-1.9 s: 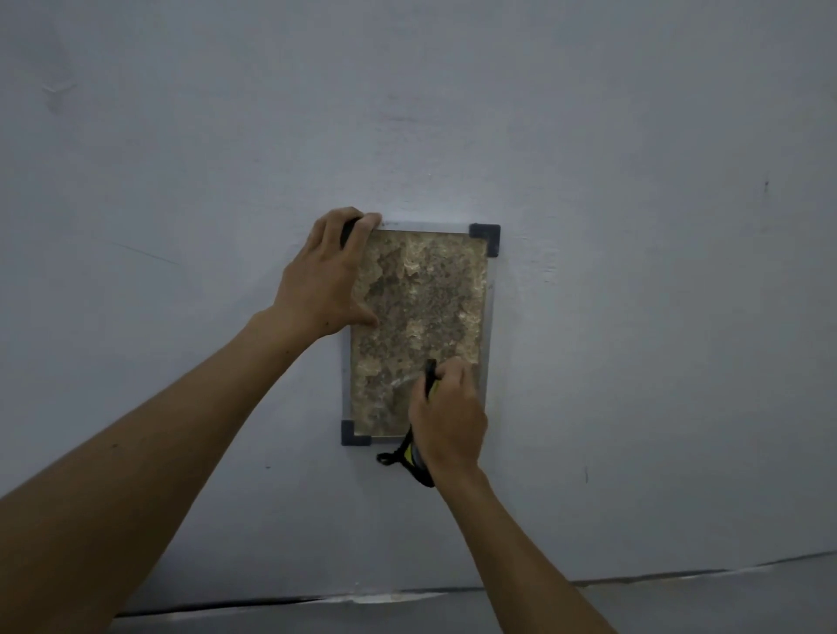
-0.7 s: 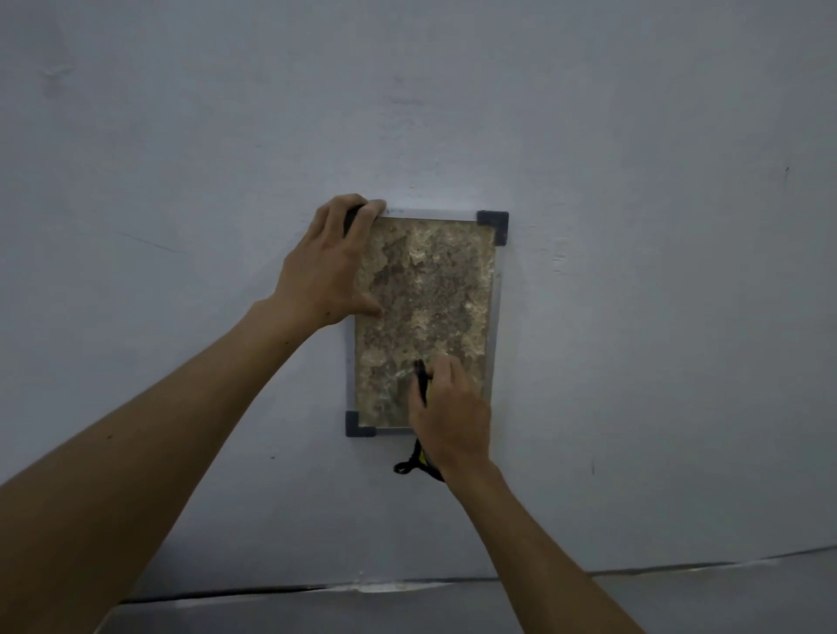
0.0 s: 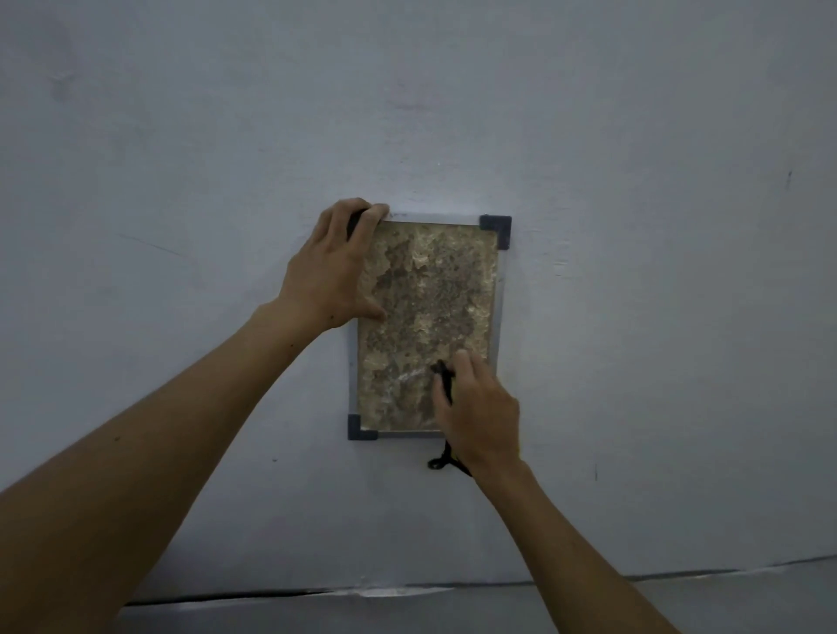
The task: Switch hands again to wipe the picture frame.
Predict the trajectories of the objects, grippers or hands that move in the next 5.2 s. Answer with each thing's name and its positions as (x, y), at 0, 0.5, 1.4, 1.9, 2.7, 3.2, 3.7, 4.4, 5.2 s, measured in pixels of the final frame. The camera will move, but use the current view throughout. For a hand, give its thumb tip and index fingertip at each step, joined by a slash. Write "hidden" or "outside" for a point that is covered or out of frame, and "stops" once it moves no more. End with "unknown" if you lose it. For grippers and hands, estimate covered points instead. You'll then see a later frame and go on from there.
yellow and black rag: (460, 421) (464, 411) (454, 415) (453, 427) (463, 386) (457, 396) (443, 392) (437, 413) (445, 396)
left hand: (387, 319)/(380, 210) (387, 318)/(380, 210) (386, 320)/(379, 210) (385, 318)/(378, 210) (391, 320)/(382, 211) (383, 318)/(381, 211) (380, 319)/(380, 209) (380, 319)/(371, 208) (371, 329)/(368, 203)
right hand: (442, 373)/(453, 373) (435, 368)/(445, 365) (421, 374)/(432, 372) (419, 391)/(425, 385) (428, 352)/(432, 340) (418, 361)/(426, 355) (405, 358)/(412, 353) (397, 377)/(403, 371) (412, 357)/(421, 358)

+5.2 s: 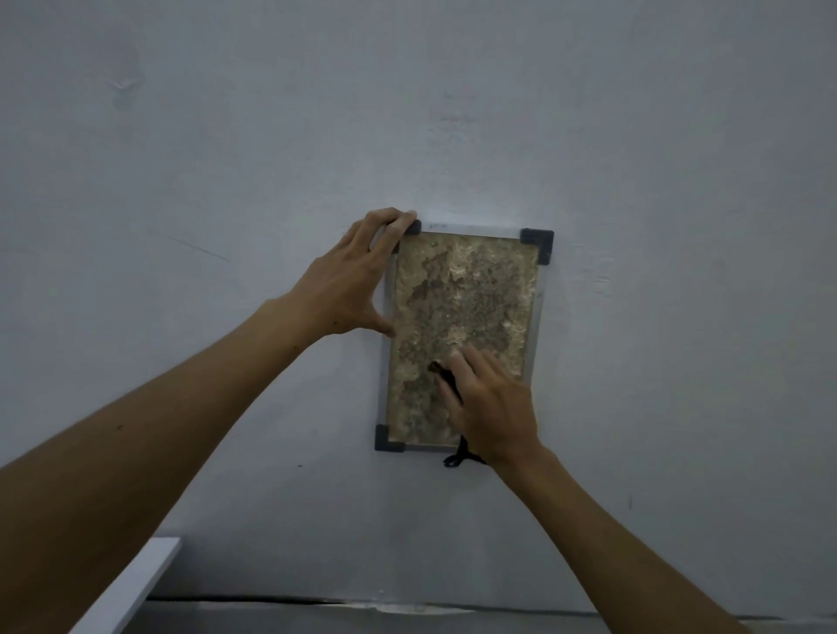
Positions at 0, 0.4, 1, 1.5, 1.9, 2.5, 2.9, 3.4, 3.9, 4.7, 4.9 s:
yellow and black rag: (476, 413) (463, 401) (446, 423) (435, 420) (433, 405) (457, 444) (452, 436) (463, 422) (481, 419) (539, 424) (551, 452)
right hand: (444, 371)/(453, 373) (424, 359)/(433, 356) (408, 386)/(410, 378) (397, 380)/(399, 376) (397, 364)/(407, 362) (412, 405)/(420, 402) (415, 397)/(425, 396) (427, 378)/(440, 386) (441, 377)/(451, 378) (508, 378)/(522, 383) (506, 410)/(520, 407)

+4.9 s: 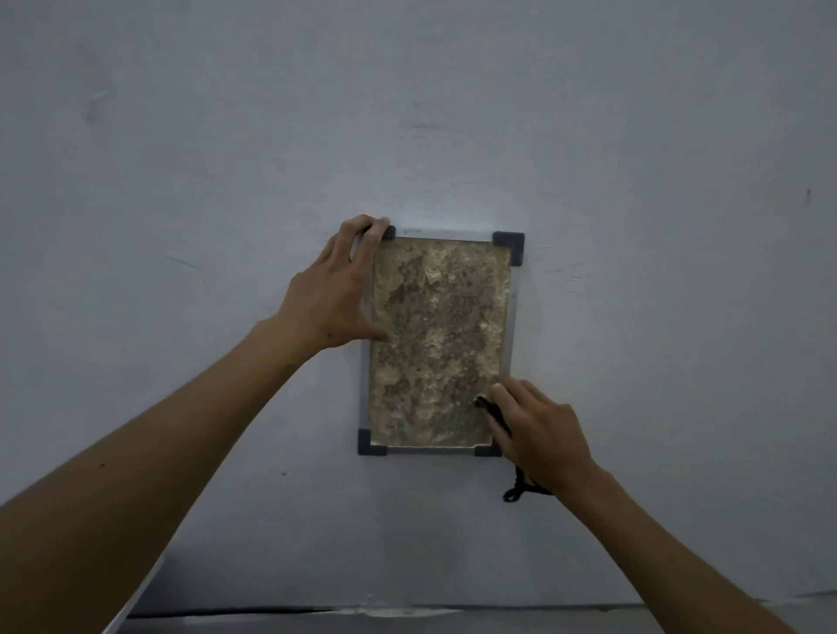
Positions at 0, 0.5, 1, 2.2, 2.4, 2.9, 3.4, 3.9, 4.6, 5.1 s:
yellow and black rag: (531, 447) (531, 453) (524, 451) (509, 462) (505, 436) (488, 445) (485, 459) (483, 452) (472, 451) (458, 444)
right hand: (487, 408)/(500, 405) (494, 408)/(507, 413) (484, 405)/(497, 405) (461, 426)/(475, 424) (476, 391)/(489, 394) (450, 404)/(464, 406) (441, 421)/(452, 422) (449, 409)/(464, 414) (439, 408)/(449, 415) (414, 404)/(422, 405)

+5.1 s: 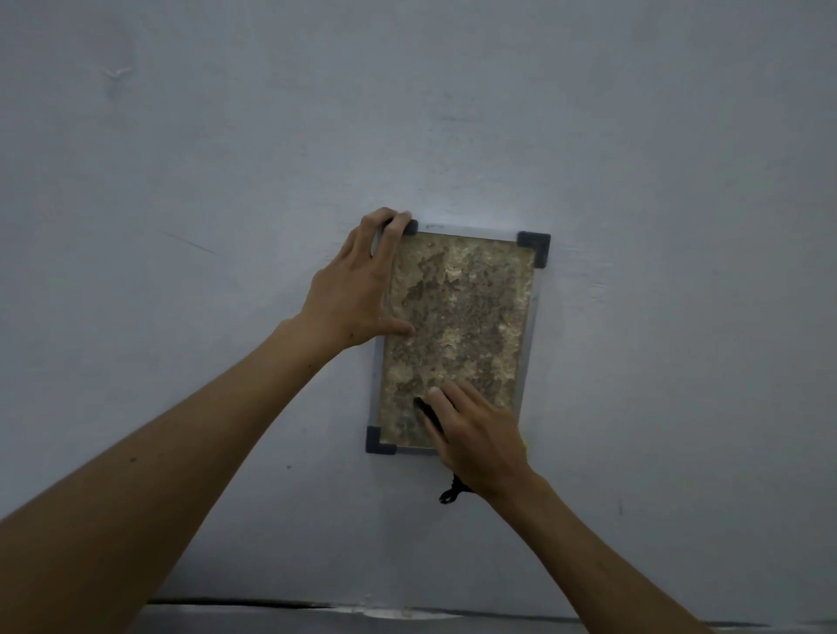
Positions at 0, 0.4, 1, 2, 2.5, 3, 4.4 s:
yellow and black rag: (469, 447) (453, 460) (454, 447) (430, 414) (456, 423) (436, 473) (437, 478)
left hand: (418, 335)/(405, 217) (416, 334)/(406, 216) (411, 336)/(405, 215) (395, 342)/(402, 213) (396, 343)/(403, 213) (385, 376)/(391, 253) (400, 399)/(376, 303)
right hand: (426, 403)/(434, 405) (411, 425)/(412, 422) (406, 414)/(411, 405) (390, 372)/(403, 370) (418, 384)/(427, 377) (394, 438)/(399, 433) (400, 448)/(402, 446)

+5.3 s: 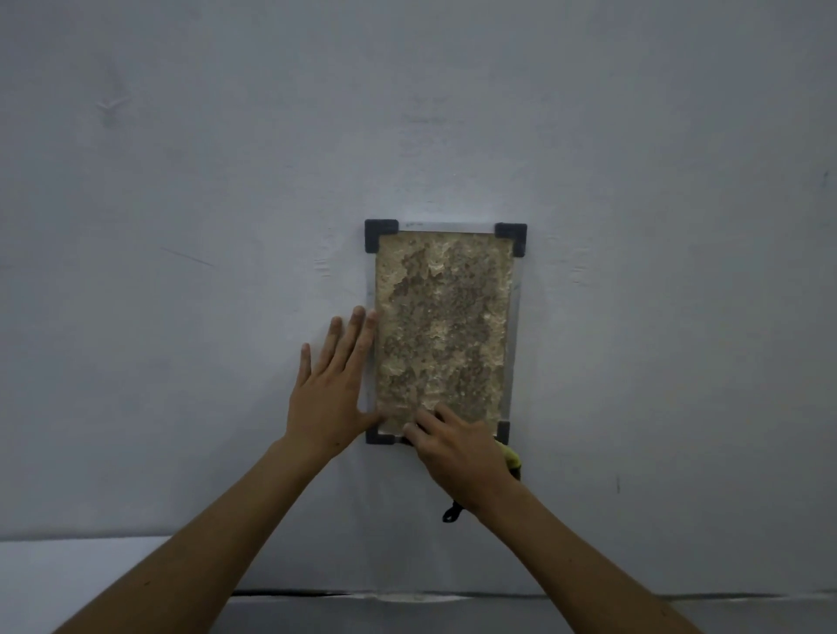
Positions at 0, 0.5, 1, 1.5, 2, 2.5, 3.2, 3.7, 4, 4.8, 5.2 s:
yellow and black rag: (463, 468) (471, 468) (542, 469) (539, 431) (524, 485) (456, 475) (466, 466) (441, 450) (473, 425) (506, 476) (503, 480)
left hand: (404, 410)/(364, 315) (401, 420)/(366, 324) (393, 421)/(362, 323) (393, 422)/(363, 326) (393, 423)/(362, 329) (395, 423)/(364, 329) (390, 422)/(360, 329) stops
right hand: (426, 440)/(421, 438) (440, 434)/(435, 436) (497, 440)/(503, 432) (507, 390)/(515, 390) (491, 445)/(502, 441) (426, 433)/(438, 436) (446, 423)/(462, 428) (420, 408)/(431, 405) (450, 377)/(464, 370) (467, 436)/(480, 434) (464, 438)/(478, 435)

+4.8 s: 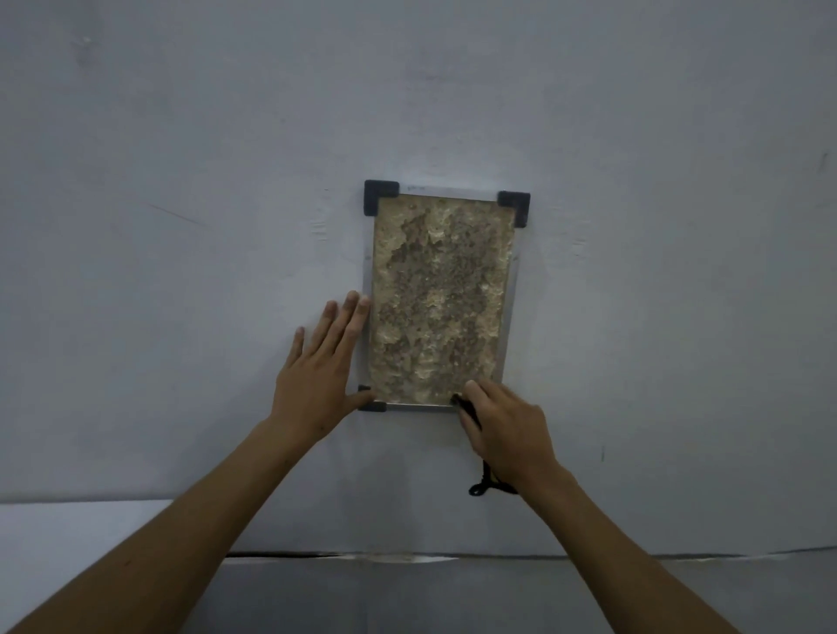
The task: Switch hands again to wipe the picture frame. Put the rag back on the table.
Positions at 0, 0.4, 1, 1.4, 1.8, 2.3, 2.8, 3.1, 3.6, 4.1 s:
yellow and black rag: (498, 443) (495, 447) (450, 433) (435, 430) (412, 454) (323, 488) (253, 491) (202, 514) (53, 563) (87, 531)
left hand: (383, 391)/(356, 299) (383, 392)/(357, 301) (368, 385)/(353, 315) (367, 386)/(352, 315) (371, 371)/(351, 319) (334, 407)/(348, 419) (257, 478)/(259, 465) (172, 485)/(196, 468) (42, 497)/(41, 503) (92, 543)/(96, 512)
right hand: (461, 405)/(474, 403) (458, 407)/(472, 404) (418, 399)/(426, 394) (398, 397)/(406, 393) (383, 382)/(381, 386) (344, 386)/(330, 395) (283, 395)/(281, 431) (253, 408)/(253, 438) (145, 502)/(134, 515) (113, 545)/(109, 525)

